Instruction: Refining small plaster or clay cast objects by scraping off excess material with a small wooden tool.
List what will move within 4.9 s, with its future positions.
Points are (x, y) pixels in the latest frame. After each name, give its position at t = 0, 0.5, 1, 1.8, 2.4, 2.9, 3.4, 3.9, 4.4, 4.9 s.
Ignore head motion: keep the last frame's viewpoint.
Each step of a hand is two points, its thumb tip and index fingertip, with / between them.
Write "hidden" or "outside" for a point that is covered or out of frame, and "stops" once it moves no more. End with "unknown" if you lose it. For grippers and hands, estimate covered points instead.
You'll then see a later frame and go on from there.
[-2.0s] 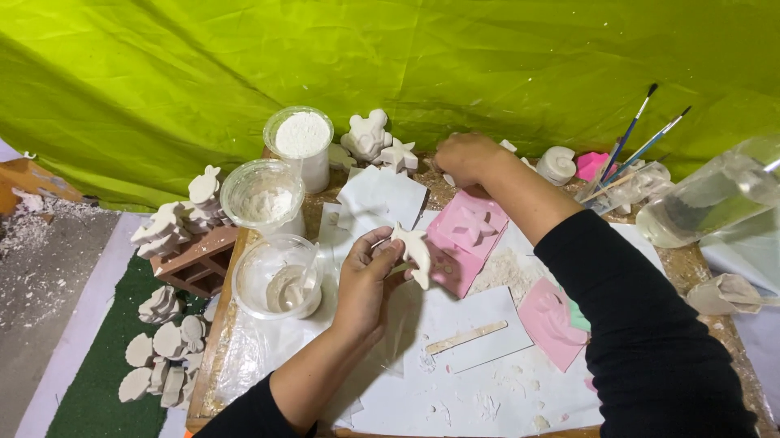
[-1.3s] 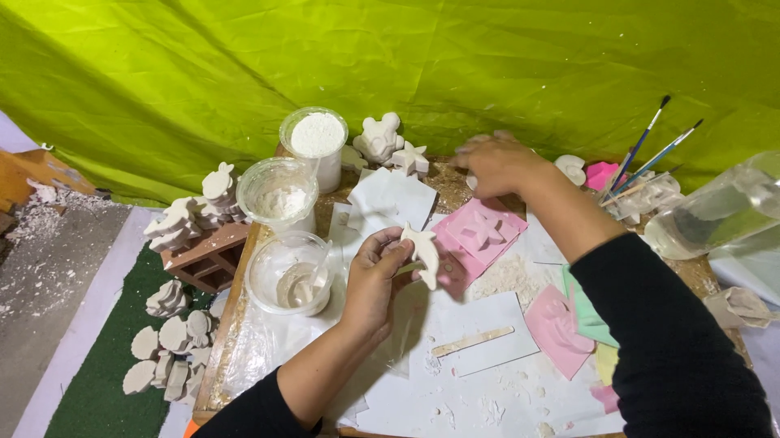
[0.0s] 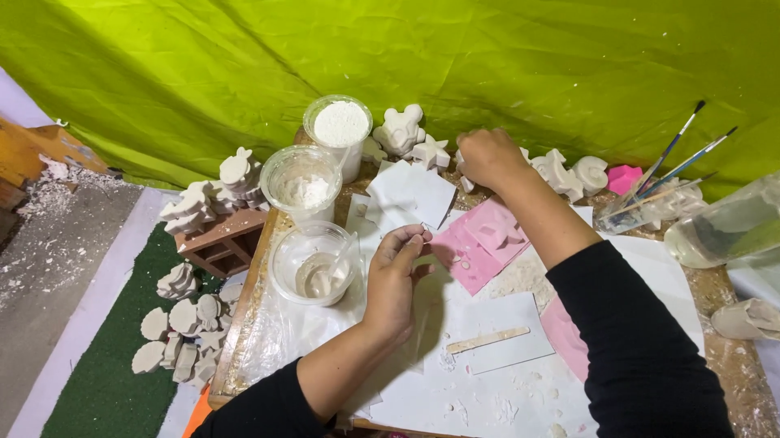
clear plastic mixing cup with spoon: (314, 266) (314, 266) (314, 266) (314, 266) (318, 264) (321, 261) (477, 208) (541, 217) (504, 178) (399, 157)
bunch of white paper squares: (409, 196) (409, 196) (409, 196) (409, 196) (409, 196) (409, 196) (409, 196) (417, 192) (409, 216) (409, 225)
left hand: (418, 240)/(423, 231) (427, 239)/(426, 237) (414, 231)/(434, 253) (455, 255)/(457, 280) (442, 296)/(409, 258) (282, 313)/(228, 252) (417, 254)/(403, 229) (417, 193)/(390, 166) (401, 231)/(376, 224) (411, 255)/(372, 226)
right hand: (463, 165)/(467, 153) (459, 172)/(463, 168) (468, 161)/(466, 156) (580, 279)/(563, 275) (484, 318)/(468, 291) (354, 284)/(352, 280) (522, 241)/(516, 232) (579, 247)/(578, 247) (544, 203)/(540, 201) (424, 181)/(421, 176)

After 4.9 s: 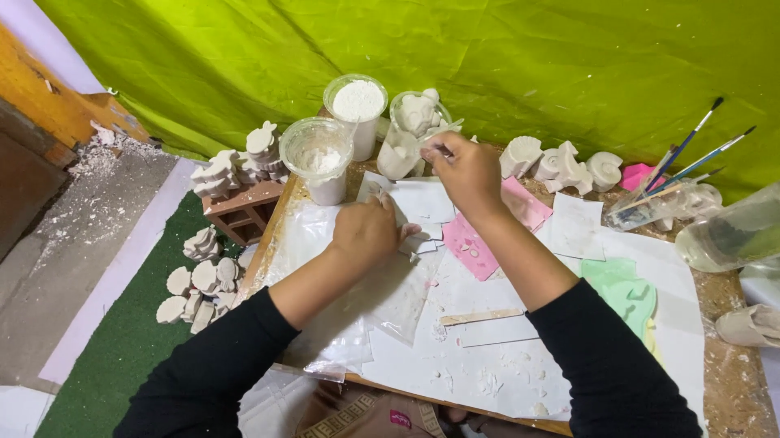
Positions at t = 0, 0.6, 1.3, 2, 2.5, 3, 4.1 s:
white plaster scallop shell cast: (517, 159) (517, 159) (517, 159) (517, 159) (517, 159) (518, 157) (452, 252)
small clear plastic bag: (400, 301) (400, 301) (396, 275) (346, 293) (332, 254) stops
left hand: (414, 228)/(381, 199) (355, 242)/(354, 232) (313, 277)/(323, 261) (313, 286)/(327, 278) (316, 291)/(315, 263) (443, 293)/(451, 269) (457, 258)/(465, 237)
right hand: (431, 156)/(428, 150) (419, 167)/(419, 138) (395, 322)/(390, 308) (381, 370)/(368, 342) (497, 344)/(488, 334) (538, 175)/(524, 151) (504, 286)/(500, 257)

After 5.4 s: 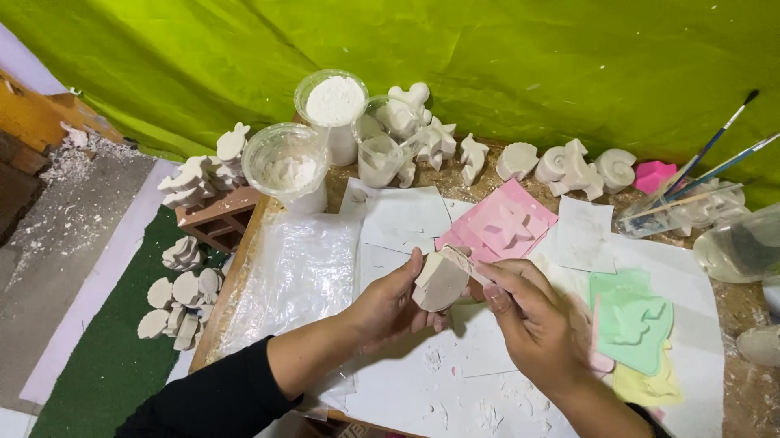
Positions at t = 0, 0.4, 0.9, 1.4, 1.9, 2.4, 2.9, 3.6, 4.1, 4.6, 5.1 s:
white plaster scallop shell cast: (440, 280) (435, 279) (432, 276) (442, 280) (446, 288) (440, 288) (427, 290) (417, 274) (418, 268) (411, 258) (421, 262)
flat wooden craft stick: (469, 268) (452, 275) (429, 290) (491, 257) (474, 267) (462, 275) (453, 281) (443, 283) (444, 275) (418, 290) (453, 268)
left hand: (415, 248)/(472, 297) (422, 255)/(459, 277) (422, 254)/(464, 252) (433, 278)/(463, 247) (437, 289)/(470, 259) (433, 284)/(466, 252) (421, 249)/(456, 287) (410, 240)/(453, 256) (406, 235)/(453, 244) (392, 231)/(437, 233) (396, 229)/(436, 226)
right hand: (493, 293)/(480, 264) (478, 301)/(464, 274) (468, 310)/(442, 290) (504, 286)/(504, 249) (491, 294)/(484, 272) (480, 302)/(473, 280) (484, 288)/(465, 277) (467, 304)/(456, 284) (462, 298)/(456, 276) (443, 310)/(431, 290) (471, 283)/(460, 264)

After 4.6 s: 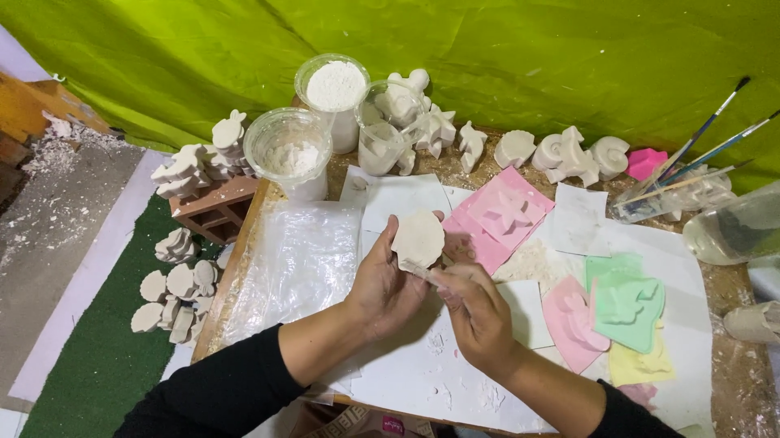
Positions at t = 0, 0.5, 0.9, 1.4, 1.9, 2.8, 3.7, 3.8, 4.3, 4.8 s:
white plaster scallop shell cast: (418, 240) (427, 244) (426, 245) (419, 251) (421, 248) (421, 242) (426, 242) (431, 247) (430, 246) (435, 250)
flat wooden craft stick: (422, 274) (456, 251) (453, 253) (432, 268) (447, 257) (448, 255) (429, 269) (457, 251) (437, 264) (456, 248)
left hand: (394, 216)/(440, 218) (399, 214)/(438, 211) (406, 217)/(441, 213) (403, 221)/(439, 221) (412, 240)/(438, 224) (394, 220)/(427, 210) (400, 222)/(426, 215) (399, 221)/(438, 212) (398, 223)/(437, 217) (404, 218)/(450, 211)
right hand: (447, 293)/(435, 273) (474, 265)/(464, 247) (469, 268)/(459, 253) (459, 282)/(443, 269) (465, 276)/(456, 258) (465, 272)/(454, 253) (456, 288)/(441, 271) (479, 263)/(465, 246) (464, 279)/(446, 266) (479, 263)/(464, 246)

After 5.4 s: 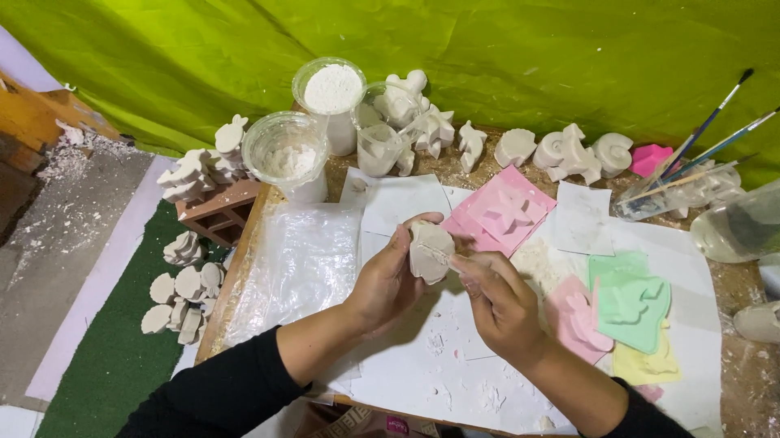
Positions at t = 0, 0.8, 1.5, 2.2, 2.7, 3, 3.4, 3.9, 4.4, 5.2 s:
white plaster scallop shell cast: (430, 252) (442, 253) (438, 258) (428, 250) (425, 242) (421, 244) (420, 245) (435, 258) (440, 272) (444, 267)
flat wooden craft stick: (436, 254) (456, 242) (438, 263) (427, 284) (444, 251) (442, 257) (419, 275) (466, 247) (467, 258) (463, 268)
left hand: (401, 221)/(447, 213) (423, 232)/(458, 224) (416, 229)/(464, 228) (408, 218)/(457, 233) (403, 219)/(437, 209) (403, 221)/(430, 213) (401, 227)/(430, 217) (420, 261)/(447, 236) (431, 282)/(449, 245) (433, 273)/(457, 241)
right hand: (470, 278)/(452, 260) (486, 264)/(473, 241) (472, 279)/(454, 262) (471, 286)/(442, 279) (469, 272)/(455, 252) (465, 278)/(452, 257) (456, 293)/(431, 276) (476, 277)/(472, 255) (480, 286)/(474, 262) (482, 290)/(475, 271)

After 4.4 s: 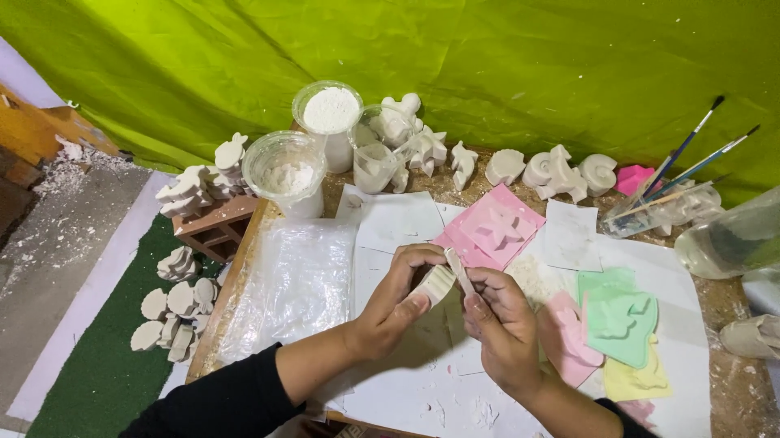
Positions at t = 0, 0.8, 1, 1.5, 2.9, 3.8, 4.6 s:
white plaster scallop shell cast: (433, 286) (437, 280) (439, 279) (435, 270) (436, 273) (420, 271) (415, 268)
flat wooden craft stick: (459, 273) (456, 283) (455, 281) (447, 280) (437, 273) (417, 287) (419, 281)
left hand: (424, 295)/(442, 260) (426, 287)/(449, 255) (428, 285)/(452, 254) (415, 279)/(449, 240) (421, 263)/(455, 241) (405, 242)/(428, 269) (399, 238)/(425, 265)
right hand: (473, 300)/(467, 277) (474, 304)/(467, 285) (476, 304)/(470, 285) (471, 302)/(462, 285) (470, 289)/(454, 273) (451, 303)/(434, 287) (450, 305)/(436, 287)

